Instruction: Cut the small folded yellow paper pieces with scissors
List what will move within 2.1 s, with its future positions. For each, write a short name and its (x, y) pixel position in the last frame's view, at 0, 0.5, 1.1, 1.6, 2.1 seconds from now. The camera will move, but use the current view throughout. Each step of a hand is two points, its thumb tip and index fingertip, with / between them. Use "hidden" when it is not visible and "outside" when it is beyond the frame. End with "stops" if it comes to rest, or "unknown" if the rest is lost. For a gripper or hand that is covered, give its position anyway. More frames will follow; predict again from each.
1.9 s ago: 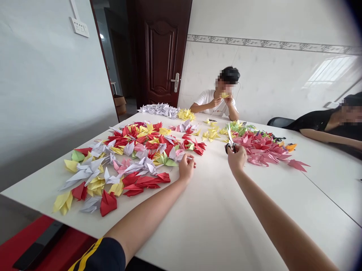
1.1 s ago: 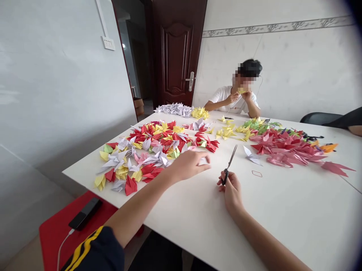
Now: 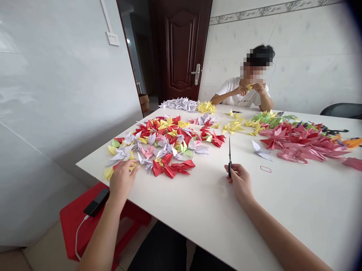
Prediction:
black-handled scissors: (230, 160) (227, 162) (233, 156) (249, 156) (242, 152)
folded yellow paper piece: hidden hidden (215, 160) (227, 155) (229, 157)
left hand: (137, 166)/(137, 162) (130, 166)/(132, 167) (213, 155)/(214, 156) (221, 153)/(226, 153) (225, 155)/(227, 155)
right hand: (225, 165)/(227, 168) (223, 166)/(226, 170) (228, 161)/(226, 166) (236, 158)/(238, 161) (230, 157)/(234, 160)

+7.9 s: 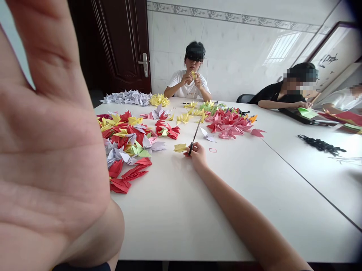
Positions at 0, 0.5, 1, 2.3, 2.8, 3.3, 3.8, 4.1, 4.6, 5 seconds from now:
black-handled scissors: (193, 141) (193, 141) (193, 141) (195, 139) (198, 140) (194, 140) (195, 141) (194, 150) (191, 150) (190, 150)
folded yellow paper piece: (180, 148) (180, 148) (180, 148) (182, 144) (184, 144) (178, 142) (173, 140) (171, 137) stops
right hand: (187, 149)/(190, 149) (185, 148)/(190, 149) (185, 149)/(190, 149) (187, 146)/(193, 148) (188, 145)/(194, 147) (186, 144)/(192, 148) (197, 147)/(199, 151) (196, 154)/(200, 157) (193, 154)/(198, 159) (192, 155)/(198, 159)

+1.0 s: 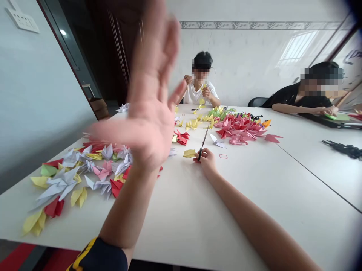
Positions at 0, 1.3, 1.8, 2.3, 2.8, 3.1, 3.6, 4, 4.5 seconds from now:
black-handled scissors: (203, 146) (205, 144) (207, 145) (204, 145) (205, 146) (204, 155) (201, 155) stops
folded yellow paper piece: (189, 154) (192, 149) (194, 149) (188, 148) (183, 146) (181, 143) stops
left hand: (130, 82)/(190, 42) (190, 151)/(189, 144) (189, 146)/(189, 143) (189, 146)/(186, 143) (185, 145)/(181, 141) (183, 143)/(180, 142) (182, 143)/(181, 143) (179, 143)/(170, 136) (179, 142)/(177, 139)
right hand: (195, 154)/(200, 154) (196, 152)/(202, 153) (198, 150)/(204, 153) (196, 150)/(201, 154) (207, 152)/(209, 157) (206, 160)/(210, 163) (203, 160)/(208, 164) stops

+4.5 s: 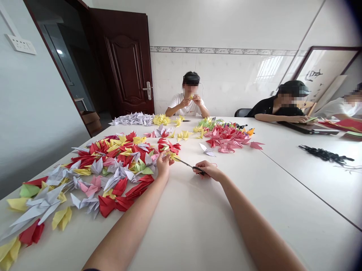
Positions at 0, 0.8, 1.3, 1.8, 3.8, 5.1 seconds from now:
black-handled scissors: (190, 166) (191, 165) (190, 166) (190, 167) (187, 164) (194, 156)
left hand: (171, 153)/(169, 151) (177, 157)/(173, 151) (175, 159)/(170, 149) (174, 160)/(173, 148) (166, 151)/(165, 153) (173, 155)/(172, 154)
right hand: (192, 171)/(199, 174) (192, 170)/(198, 174) (193, 170)/(197, 176) (192, 171)/(197, 176) (190, 170)/(191, 171) (193, 160)/(200, 165)

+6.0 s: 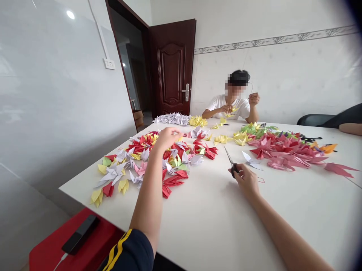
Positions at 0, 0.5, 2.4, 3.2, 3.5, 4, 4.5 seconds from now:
black-handled scissors: (232, 163) (229, 166) (226, 168) (225, 167) (229, 164) (243, 160) (239, 161)
folded yellow paper piece: hidden hidden hidden (157, 135) (183, 146) (224, 163) (226, 166)
left hand: (184, 135)/(181, 134) (149, 146)/(146, 146) (150, 141)/(149, 143) (165, 138)/(163, 136) (175, 134)/(174, 132) (222, 166)/(222, 155) (221, 169)/(224, 165)

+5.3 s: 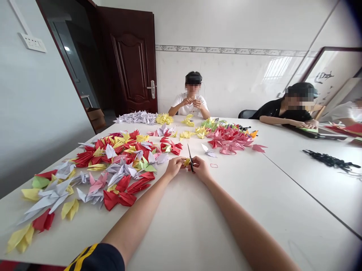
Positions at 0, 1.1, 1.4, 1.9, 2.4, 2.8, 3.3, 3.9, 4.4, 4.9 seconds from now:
black-handled scissors: (191, 159) (194, 156) (194, 156) (191, 159) (190, 159) (204, 154) (206, 152) (196, 155) stops
folded yellow paper piece: (186, 163) (186, 163) (186, 163) (186, 165) (187, 183) (187, 183) (190, 166) (187, 163) (189, 165) (189, 166)
left hand: (185, 159)/(188, 161) (187, 160)/(187, 159) (186, 159)/(187, 160) (186, 162)/(189, 161) (185, 165)/(190, 161) (184, 176)/(193, 172) (190, 172)/(189, 167) (185, 165)/(185, 161) (187, 161)/(185, 163) (186, 164)/(185, 164)
right hand: (185, 166)/(191, 164) (187, 162)/(193, 162) (187, 162)/(193, 162) (186, 165)/(192, 163) (186, 165)/(191, 163) (197, 155)/(198, 158) (198, 154)/(199, 158) (189, 162)/(194, 162) stops

